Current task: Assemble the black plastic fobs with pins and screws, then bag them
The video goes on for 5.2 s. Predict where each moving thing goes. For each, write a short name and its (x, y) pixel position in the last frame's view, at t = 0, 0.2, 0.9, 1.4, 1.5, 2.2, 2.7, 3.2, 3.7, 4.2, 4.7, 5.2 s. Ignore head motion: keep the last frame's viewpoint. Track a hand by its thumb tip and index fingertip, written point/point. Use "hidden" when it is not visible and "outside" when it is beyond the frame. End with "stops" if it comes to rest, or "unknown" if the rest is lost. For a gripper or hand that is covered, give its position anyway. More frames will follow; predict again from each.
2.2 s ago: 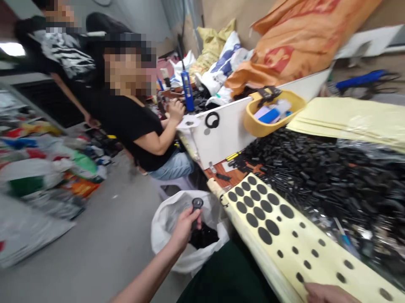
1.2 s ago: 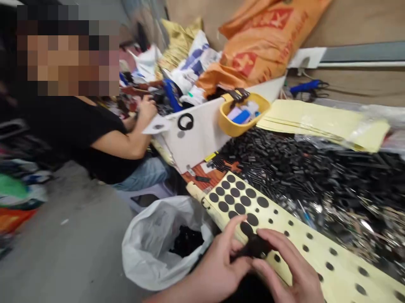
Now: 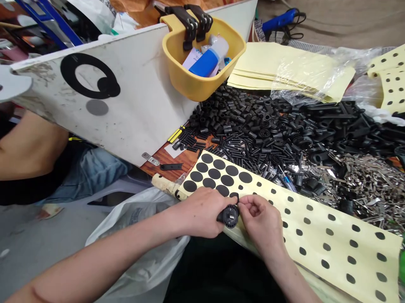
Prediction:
black plastic fob with handle: (228, 216) (229, 216) (232, 203) (225, 173) (225, 159) (293, 213) (288, 213) (286, 212) (284, 213) stops
black ring sticker: (234, 198) (233, 198) (236, 198) (239, 198) (249, 193) (339, 220) (315, 219) (306, 217) (300, 216) (298, 214) (292, 211) (292, 211)
left hand: (220, 221)/(235, 215) (219, 220)/(229, 219) (222, 205)/(237, 207) (236, 196)/(243, 171) (242, 182)/(244, 158) (305, 224)/(292, 192) (298, 225)/(288, 195) (296, 225)/(286, 196) (293, 224)/(284, 197) (291, 224)/(284, 196) (288, 222)/(282, 194) (296, 226)/(284, 196)
right hand: (241, 206)/(239, 205) (240, 208)/(238, 207) (240, 209)/(237, 212) (246, 207)/(246, 209) (255, 203)/(257, 202) (358, 229)/(357, 212) (331, 226)/(336, 211) (323, 223)/(327, 209) (316, 220)/(319, 206) (312, 219)/(317, 206) (308, 217)/(314, 206) (307, 217)/(313, 205)

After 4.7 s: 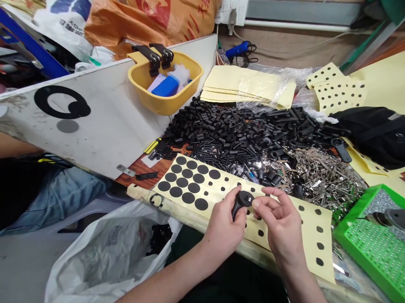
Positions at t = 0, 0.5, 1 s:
left hand: (245, 210)/(243, 187) (249, 211)/(244, 188) (241, 198)/(242, 190)

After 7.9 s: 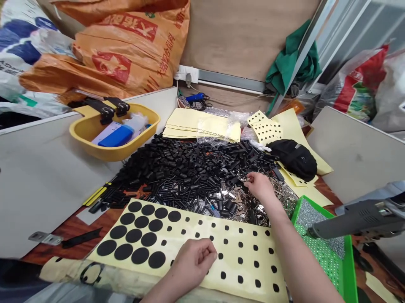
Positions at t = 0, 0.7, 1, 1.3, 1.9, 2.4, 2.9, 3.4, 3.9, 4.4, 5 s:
silver metal pin: (244, 180) (257, 185) (268, 189) (261, 189) (257, 191) (255, 192) (241, 196) (230, 235) (232, 241) (230, 245) (232, 253)
round black plastic fob piece: hidden hidden hidden hidden hidden hidden (218, 200) (221, 240) (227, 242) (221, 247) (219, 252)
left hand: (215, 255)/(213, 265) (223, 188)/(228, 190) (232, 173)/(236, 174) (236, 182)/(241, 183) (235, 202)/(237, 192) (225, 169)/(223, 166) (221, 204)/(217, 199) (227, 242)/(228, 225) (225, 249)/(233, 231) (219, 251)/(229, 234) (217, 252)/(227, 237)
right hand: (246, 179)/(248, 177) (256, 186)/(256, 187) (269, 187)/(269, 188) (264, 190)/(264, 188) (257, 191)/(259, 189) (255, 190)/(256, 189) (249, 201)/(247, 196) (240, 238)/(238, 233) (241, 247)/(237, 245) (240, 257)/(238, 248) (242, 262)/(241, 252)

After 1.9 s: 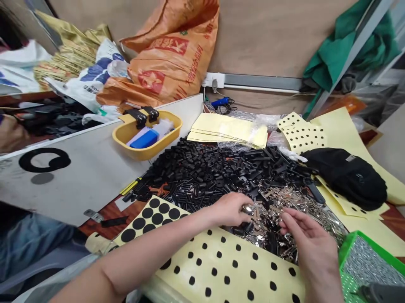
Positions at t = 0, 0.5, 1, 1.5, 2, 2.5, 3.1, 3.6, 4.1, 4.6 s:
silver metal pin: (280, 213) (277, 214) (255, 217) (235, 263) (237, 273) (235, 277) (236, 288) (233, 290) (232, 290) (235, 286)
round black plastic fob piece: hidden hidden (229, 215) (223, 266) (230, 272) (223, 275) (220, 281) (221, 281) (223, 282) (226, 283)
left hand: (251, 220)/(255, 208) (244, 179)/(242, 174) (230, 221)/(229, 213) (229, 274)/(235, 249) (226, 280)/(240, 259) (219, 280)/(234, 261) (217, 280)/(232, 265) (220, 283)/(233, 264) (223, 282)/(236, 267) (228, 285)/(237, 271)
right hand: (280, 214)/(284, 210) (277, 212)/(279, 209) (263, 227)/(263, 218) (247, 272)/(246, 264) (247, 284)/(242, 280) (245, 298)/(244, 284) outside/(247, 290) outside/(237, 296) (240, 302)/(233, 291) (239, 298)/(237, 281)

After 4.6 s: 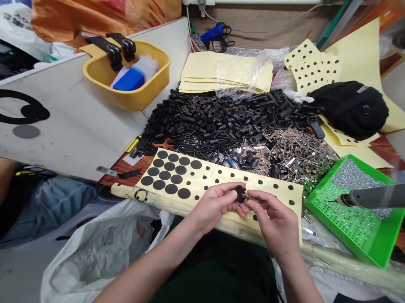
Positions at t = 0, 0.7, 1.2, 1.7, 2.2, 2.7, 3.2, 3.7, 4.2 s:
round black plastic fob piece: (240, 194) (239, 192) (239, 192) (241, 193) (242, 194) (242, 194) (242, 196) (247, 199) (240, 191)
left hand: (243, 193)/(248, 187) (243, 192)/(246, 184) (244, 194)/(246, 186) (246, 193)/(247, 187) (246, 195)/(248, 189) (247, 194)/(249, 190) (248, 194)/(251, 194) (251, 197)/(256, 194) (244, 189)/(247, 184)
right hand: (250, 202)/(248, 193) (250, 197)/(249, 194) (249, 199)/(247, 194) (249, 198)/(247, 195) (250, 197)/(247, 196) (252, 198)/(243, 198) (255, 198)/(241, 201) (262, 206)/(246, 206) (258, 196)/(255, 190)

